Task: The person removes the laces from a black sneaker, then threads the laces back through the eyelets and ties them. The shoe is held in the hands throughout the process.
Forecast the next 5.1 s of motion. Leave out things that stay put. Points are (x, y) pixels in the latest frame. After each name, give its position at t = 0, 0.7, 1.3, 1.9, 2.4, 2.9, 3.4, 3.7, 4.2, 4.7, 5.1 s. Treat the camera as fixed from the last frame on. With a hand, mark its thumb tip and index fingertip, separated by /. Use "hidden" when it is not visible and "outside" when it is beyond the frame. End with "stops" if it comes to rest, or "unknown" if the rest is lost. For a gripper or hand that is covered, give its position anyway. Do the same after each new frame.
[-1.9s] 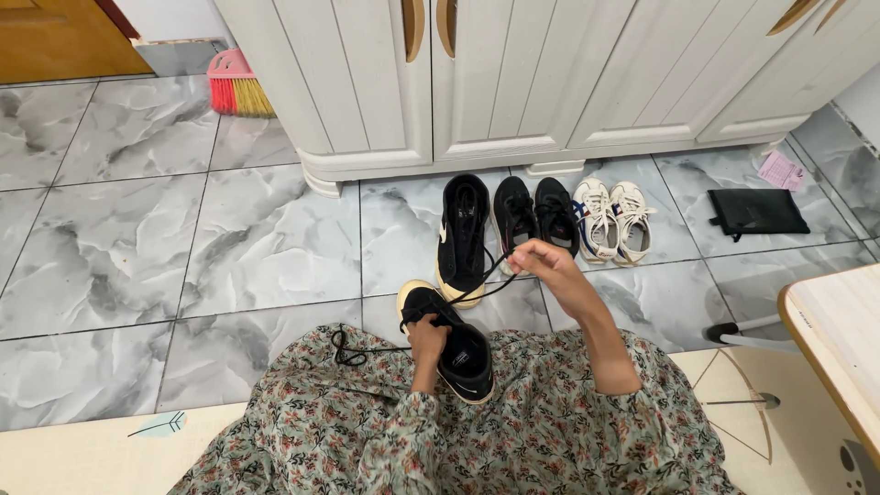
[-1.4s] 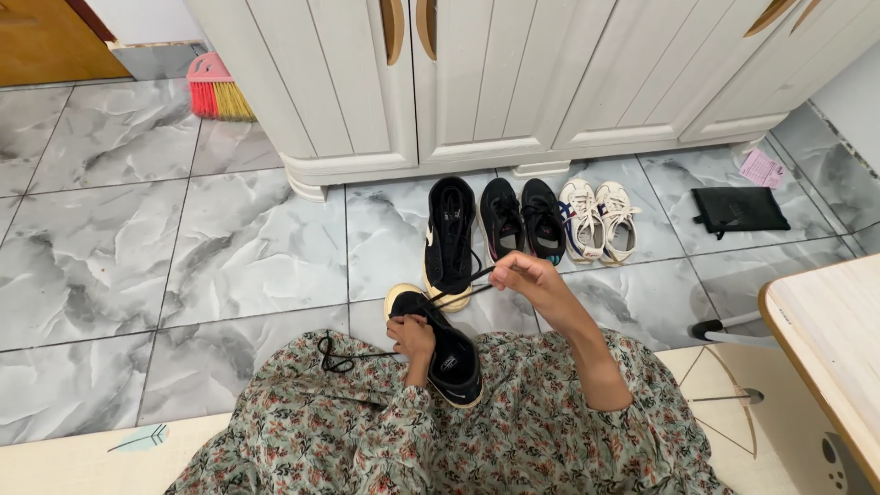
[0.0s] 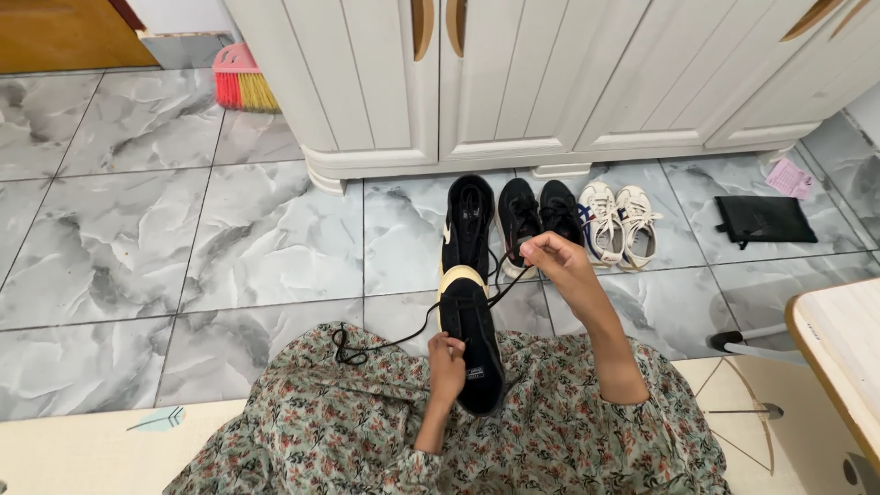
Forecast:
black shoelace: (474, 305) (473, 304) (468, 305) (427, 323) (426, 326) (417, 333) (406, 340) (403, 345) stops
left hand: (460, 343)/(458, 345) (510, 424)/(511, 422) (530, 489)/(533, 493) (452, 333)/(452, 326) (478, 323)/(477, 327) (437, 333)/(439, 340) (374, 335)/(379, 341) (432, 319)/(425, 327) (471, 325)/(459, 328) (455, 318)/(450, 324) (455, 318)/(450, 324)
right hand: (529, 249)/(523, 255) (505, 279)/(508, 284) (493, 283)/(494, 289) (482, 287)/(483, 292) (485, 288)/(486, 292) (474, 332)/(503, 304) (490, 327)/(503, 317) (484, 330)/(481, 300) (486, 330)/(494, 309) (490, 327)/(494, 317) (493, 330)/(484, 305)

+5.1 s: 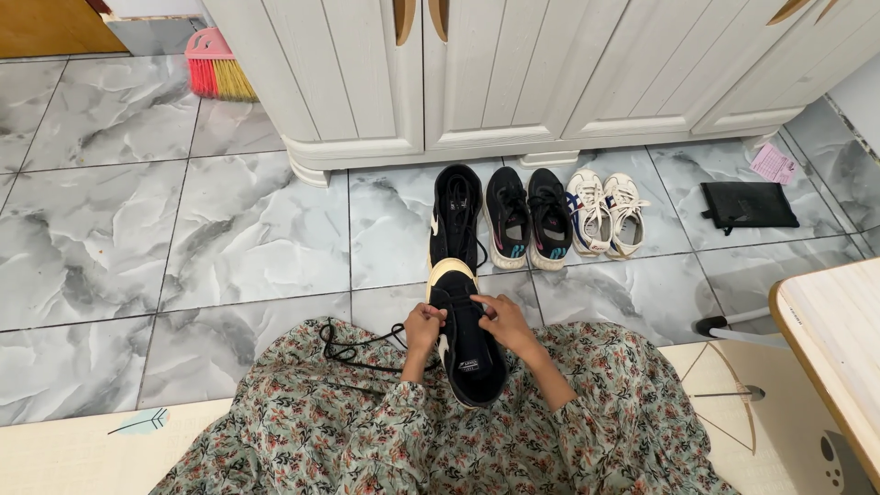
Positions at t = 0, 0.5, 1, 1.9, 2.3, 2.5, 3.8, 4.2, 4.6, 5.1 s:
black shoelace: (385, 338) (383, 339) (386, 339) (391, 331) (389, 334) (390, 334) (393, 342) (392, 344) (390, 345) (406, 329)
left hand: (443, 311)/(438, 317) (439, 313)/(433, 320) (444, 321)/(437, 328) (459, 323)/(450, 305) (462, 311)/(452, 321) (464, 311)/(453, 320) (477, 295)/(478, 312) (473, 299)/(471, 313) (467, 304)/(460, 316) (420, 274)/(431, 279)
right hand: (481, 322)/(472, 297) (480, 320)/(470, 299) (479, 321)/(474, 299) (490, 323)/(495, 298) (492, 323)/(491, 300) (491, 323)/(489, 301) (488, 325)/(494, 305) (487, 324)/(493, 305) (488, 325)/(494, 306) (413, 334)/(416, 312)

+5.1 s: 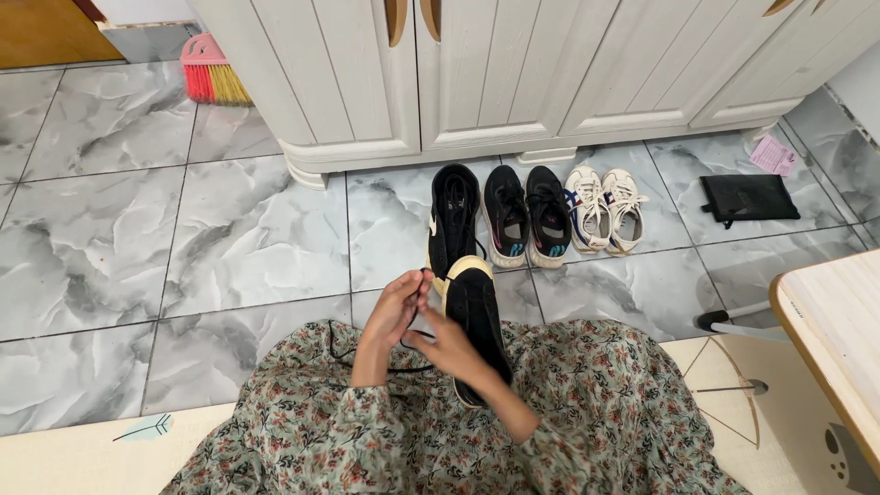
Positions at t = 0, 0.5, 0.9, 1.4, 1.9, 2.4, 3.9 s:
black shoelace: (406, 330) (418, 316) (421, 284) (395, 262) (385, 299) (398, 292) (403, 318)
left hand: (418, 275)/(430, 280) (374, 265)/(383, 260) (361, 272)/(374, 266) (305, 246)/(317, 232) (329, 283)/(338, 274) (349, 266)/(353, 256) (447, 308)/(442, 314)
right hand: (412, 334)/(415, 312) (474, 381)/(464, 398) (586, 308)/(574, 325) (460, 272)/(458, 290) (458, 290)/(458, 297) (442, 310)/(441, 313) (465, 308)/(467, 301)

